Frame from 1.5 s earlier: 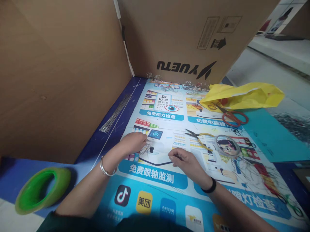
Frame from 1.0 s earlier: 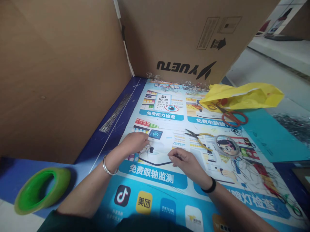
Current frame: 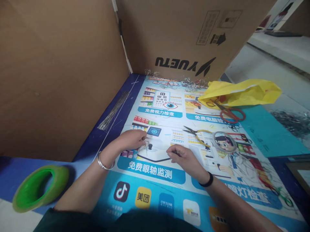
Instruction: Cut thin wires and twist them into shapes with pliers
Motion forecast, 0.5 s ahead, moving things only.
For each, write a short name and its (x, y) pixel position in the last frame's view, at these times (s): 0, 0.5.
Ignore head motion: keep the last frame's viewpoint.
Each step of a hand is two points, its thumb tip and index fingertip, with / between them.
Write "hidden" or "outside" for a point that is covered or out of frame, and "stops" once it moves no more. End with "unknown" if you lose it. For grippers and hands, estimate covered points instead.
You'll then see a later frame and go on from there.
left hand: (145, 143)/(142, 142) (133, 123)/(132, 125)
right hand: (169, 153)/(168, 154) (166, 181)/(169, 182)

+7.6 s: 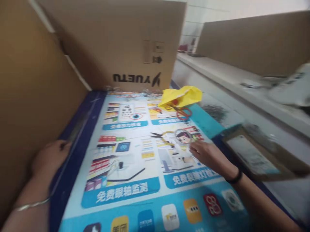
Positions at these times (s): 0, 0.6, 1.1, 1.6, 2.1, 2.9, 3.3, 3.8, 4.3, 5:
bunch of long thin wires: hidden hidden hidden hidden hidden hidden (168, 129) (168, 129) (169, 125) (174, 117)
right hand: (191, 148)/(193, 153) (139, 161)/(139, 161) (141, 162)/(141, 162) unknown

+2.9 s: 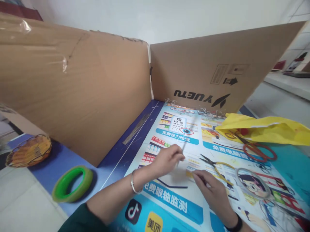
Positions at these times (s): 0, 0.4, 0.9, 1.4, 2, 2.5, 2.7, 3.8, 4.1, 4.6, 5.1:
bunch of long thin wires: hidden (237, 162) (239, 162) (241, 157) (254, 151) (247, 147) (246, 147) (240, 146) (240, 147) (238, 150) (222, 152)
left hand: (182, 155)/(181, 158) (193, 171)/(193, 171) (179, 158)/(181, 157) (134, 140)/(135, 141) (143, 141)/(144, 142) (188, 202)/(186, 209) (184, 193)/(185, 197) (181, 192)/(183, 197) (186, 189)/(187, 192) (184, 189)/(187, 192) (183, 188)/(185, 191)
right hand: (195, 176)/(193, 174) (200, 175)/(198, 173) (203, 174)/(201, 173) (202, 172)/(200, 173) (203, 172)/(201, 174) (206, 170)/(205, 175) (206, 170)/(206, 175) (207, 170)/(207, 176) (207, 170)/(207, 176) (205, 170)/(203, 174) (198, 181)/(199, 189)

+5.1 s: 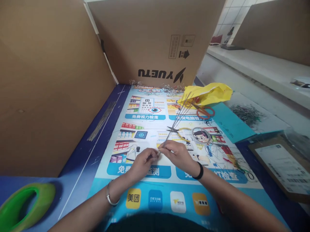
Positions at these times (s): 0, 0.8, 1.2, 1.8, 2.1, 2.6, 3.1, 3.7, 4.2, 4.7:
red-handled scissors: (202, 111) (202, 111) (202, 111) (202, 111) (202, 111) (202, 111) (198, 109) (211, 122) (179, 163) (171, 160)
bunch of long thin wires: (178, 120) (174, 124) (172, 124) (166, 132) (160, 124) (160, 127) (160, 132) (162, 133) (165, 132) (166, 136)
left hand: (153, 159)/(155, 160) (154, 157)/(155, 159) (155, 158)/(160, 157) (158, 156)/(161, 159) (156, 153)/(157, 159) (152, 148)/(152, 155) (152, 148)/(156, 152) (153, 150)/(157, 152) (154, 150)/(158, 154) (155, 153)/(158, 157)
right hand: (161, 149)/(163, 155) (159, 153)/(160, 159) (158, 154)/(157, 158) (156, 155)/(156, 159) (159, 151)/(157, 148) (201, 124)/(199, 124) (198, 112)/(200, 108) (203, 123)/(204, 122) (170, 165)/(171, 162) (162, 161)/(164, 163)

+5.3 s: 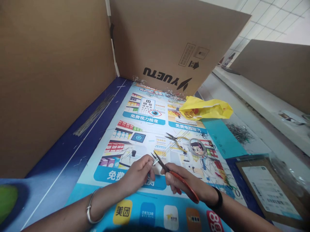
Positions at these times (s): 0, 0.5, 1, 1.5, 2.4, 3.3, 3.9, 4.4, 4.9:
red-handled scissors: (175, 175) (176, 176) (175, 177) (174, 177) (176, 178) (170, 172) (165, 170) (164, 171) (167, 172)
bunch of long thin wires: (172, 145) (172, 146) (172, 149) (172, 150) (172, 154) (168, 153) (166, 153) (164, 154) (164, 156)
right hand: (167, 175)/(166, 181) (169, 176)/(167, 180) (168, 177)/(165, 183) (167, 175)/(166, 187) (169, 177)/(163, 185) (159, 177)/(172, 187) (158, 176)/(167, 183) (158, 177)/(164, 184) (158, 175)/(162, 181)

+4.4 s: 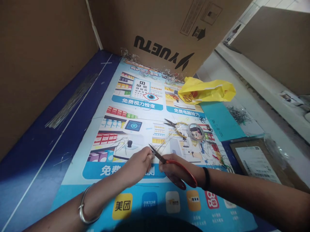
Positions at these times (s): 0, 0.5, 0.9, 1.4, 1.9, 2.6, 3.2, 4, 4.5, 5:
red-handled scissors: (171, 167) (172, 166) (170, 164) (170, 164) (171, 164) (171, 164) (172, 163) (194, 148) (212, 137) (218, 137)
bunch of long thin wires: (165, 142) (166, 145) (171, 141) (172, 141) (173, 141) (173, 141) (174, 141) (176, 140) (191, 134) (196, 136)
bunch of short cut wire pieces: hidden hidden (155, 154) (155, 153) (156, 153) (157, 153) (157, 154) (151, 173) (147, 185) (147, 185)
left hand: (154, 153)/(151, 161) (155, 155)/(151, 162) (159, 159)/(155, 168) (157, 156)/(154, 165) (159, 158)/(155, 166) (160, 159)/(156, 168) (161, 160)/(157, 168) (158, 176)/(156, 179) (168, 149)/(160, 141) unknown
right hand: (159, 168)/(166, 174) (160, 166)/(164, 171) (161, 160)/(161, 162) (162, 158)/(161, 162) (163, 157)/(163, 164) (164, 158)/(161, 161) (164, 158)/(161, 160) (188, 140)/(186, 144) (208, 130)/(205, 134) (216, 131)/(211, 132)

